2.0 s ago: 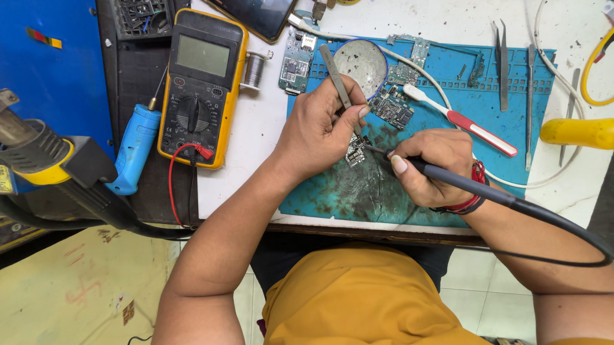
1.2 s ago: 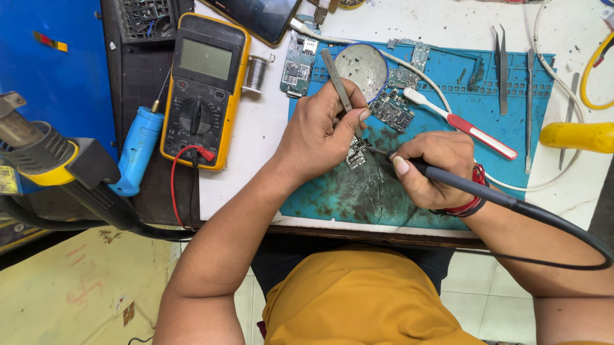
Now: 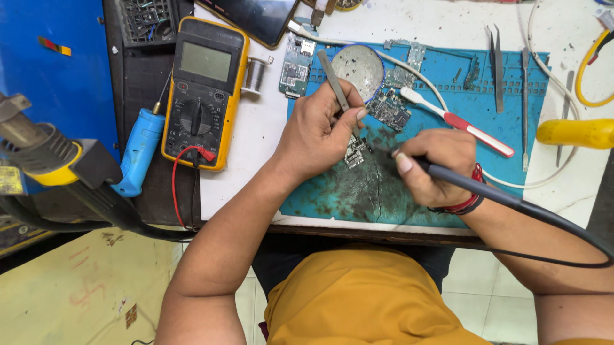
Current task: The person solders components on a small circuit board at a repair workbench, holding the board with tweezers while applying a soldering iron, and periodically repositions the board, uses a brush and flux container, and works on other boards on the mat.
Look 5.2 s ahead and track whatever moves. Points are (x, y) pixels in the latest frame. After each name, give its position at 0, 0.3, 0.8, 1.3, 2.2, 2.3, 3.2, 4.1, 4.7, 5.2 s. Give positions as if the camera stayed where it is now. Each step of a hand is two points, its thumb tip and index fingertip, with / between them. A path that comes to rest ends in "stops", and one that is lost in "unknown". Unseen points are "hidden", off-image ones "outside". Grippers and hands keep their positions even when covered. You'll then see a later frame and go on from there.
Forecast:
dark grey soldering iron: (449, 176) (407, 161) (373, 168) (368, 174) (428, 181) (429, 182) (434, 181) stops
straight steel tweezers: (338, 91) (305, 76) (255, 136) (279, 190) (301, 174) (304, 175) (307, 177) (312, 175) stops
small black circuit board: (354, 152) (346, 138) (341, 158) (341, 156) (349, 160) (350, 160) stops
left hand: (360, 111)/(356, 105) (334, 87)/(327, 77) (282, 130)/(271, 120) (304, 175)/(290, 157) (329, 162)/(323, 157) (332, 163)/(326, 159) (339, 164)/(331, 159) stops
right hand: (402, 155)/(404, 157) (373, 144)/(385, 123) (365, 161)/(351, 136) (351, 173)/(345, 142) (378, 166)/(378, 161) (378, 167)/(378, 162) stops

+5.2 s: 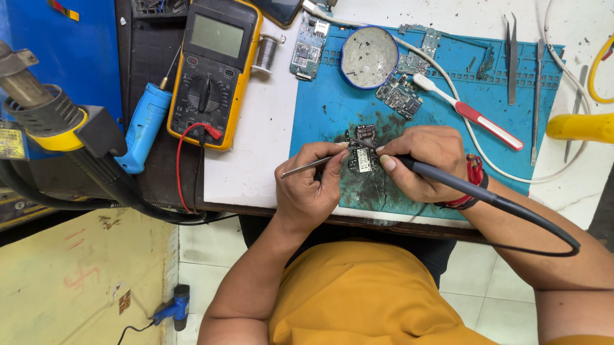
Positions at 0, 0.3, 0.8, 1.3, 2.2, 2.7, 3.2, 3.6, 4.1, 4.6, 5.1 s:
dark grey soldering iron: (439, 174) (438, 176) (434, 177) (445, 159) hidden hidden hidden hidden hidden hidden hidden
straight steel tweezers: (317, 163) (317, 164) (316, 164) (309, 177) (118, 319) (122, 315) (205, 302) (439, 236) (485, 173) (465, 178) (465, 178)
small flat metal blade: hidden hidden hidden hidden hidden hidden hidden (438, 134) (438, 134) (422, 127) (416, 160)
left hand: (345, 152)/(338, 147) (345, 152)/(338, 147) (345, 152)/(337, 148) (339, 144)/(330, 138) (212, 252)/(202, 242) (235, 258)/(227, 245) (277, 236)/(274, 225) (418, 175)/(436, 155) (413, 212)/(442, 177) (367, 210)/(350, 209) (362, 204)/(349, 203)
right hand: (386, 157)/(388, 154) (384, 157)/(386, 153) (382, 159)/(383, 155) (407, 139)/(409, 130) unknown

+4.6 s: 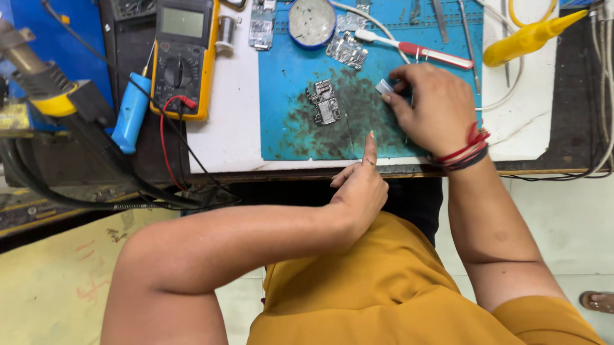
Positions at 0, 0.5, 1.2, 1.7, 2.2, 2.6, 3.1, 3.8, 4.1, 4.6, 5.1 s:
small flat metal blade: (385, 89) (385, 120) (372, 167) (375, 165) (373, 159) (371, 153) (377, 158) (307, 70) (286, 58) (296, 84) (302, 120)
left hand: (356, 186)/(340, 187) (353, 184)/(339, 184) (353, 189)/(345, 189) (353, 191)/(344, 186) (354, 194)/(351, 182) (348, 189)/(345, 185) (357, 189)/(349, 185) (381, 193)/(370, 184) (318, 164)/(292, 141) (323, 163)/(289, 134) (328, 165)/(283, 128)
right hand: (387, 98)/(395, 79) (392, 128)/(394, 113) (402, 166)/(372, 158) (398, 163)/(377, 157) (385, 168)/(363, 154) (400, 154)/(379, 147) (409, 160)/(386, 153) (326, 76)/(325, 71) (315, 63)/(297, 57) (332, 85)/(308, 83) (331, 124)/(310, 116)

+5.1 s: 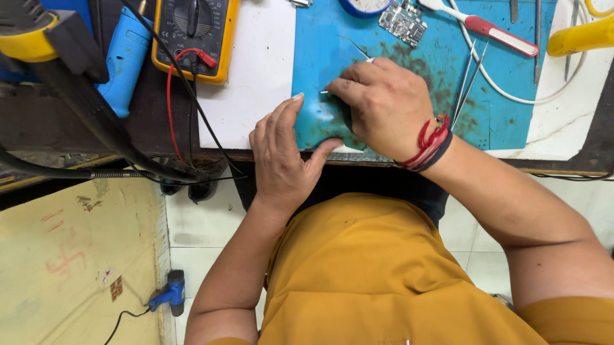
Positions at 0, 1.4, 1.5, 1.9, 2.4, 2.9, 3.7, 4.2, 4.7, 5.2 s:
small flat metal blade: (326, 92) (397, 80) (399, 66) (375, 39) (329, 13) (323, 101) (321, 142) (399, 55) (391, 66) (407, 82)
long green phone circuit board: outside outside outside outside outside outside outside outside (312, 2) (405, 75)
left hand: (341, 144)/(299, 98) (274, 70)/(265, 44) (268, 64)/(262, 41) (263, 34)/(260, 12) (302, 115)/(295, 14) (307, 134)/outside (308, 117)/outside (291, 8)/outside (273, 30)/(271, 33) (367, 108)/(357, 113)
right hand: (353, 98)/(330, 87) (397, 90)/(395, 81) (397, 80)/(394, 72) (379, 51)/(380, 42) (344, 26)/(335, 16) (345, 101)/(328, 97) (342, 140)/(329, 132) (405, 73)/(402, 60) (390, 83)/(397, 74) (402, 90)/(415, 89)

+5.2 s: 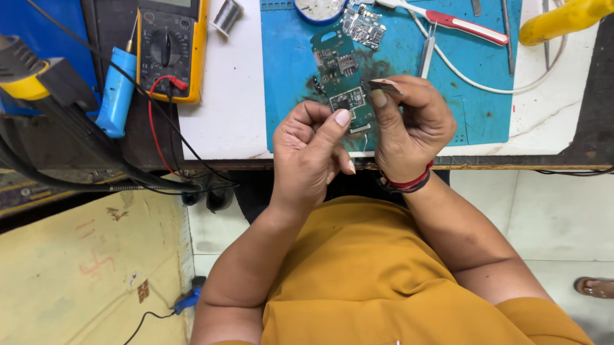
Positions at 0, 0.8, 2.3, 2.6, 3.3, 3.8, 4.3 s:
small black circuit board: (319, 87) (319, 87) (319, 87) (319, 87) (336, 89) stops
small flat metal blade: (381, 86) (383, 103) hidden hidden hidden hidden hidden
left hand: (341, 115)/(334, 120) (355, 121)/(347, 128) outside outside (338, 124)/(323, 60) (186, 45)/(144, 16) outside
right hand: (378, 95)/(389, 92) (370, 108)/(391, 103) outside outside (431, 66)/(443, 50) (410, 97)/(423, 91) (394, 123)/(401, 118)

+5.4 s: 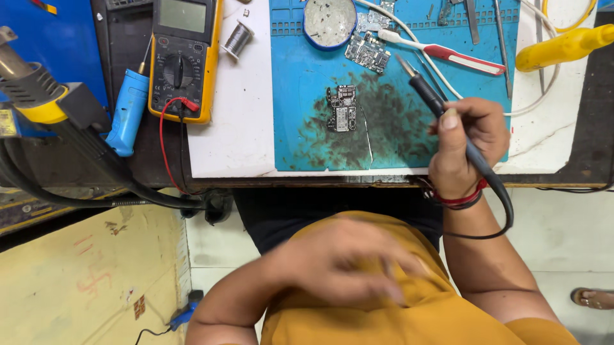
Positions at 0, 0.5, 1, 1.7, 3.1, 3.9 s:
dark grey soldering iron: (447, 119) (477, 36) (469, 24) (457, 8) (490, 7) (313, 69)
left hand: (389, 281)/(407, 258) (297, 150)/(284, 141) (297, 152)/(284, 144) (301, 151)/(290, 146) (299, 150)/(288, 143) (278, 148)/(265, 135)
right hand: (453, 112)/(456, 99) (470, 30)/(474, 17) unknown

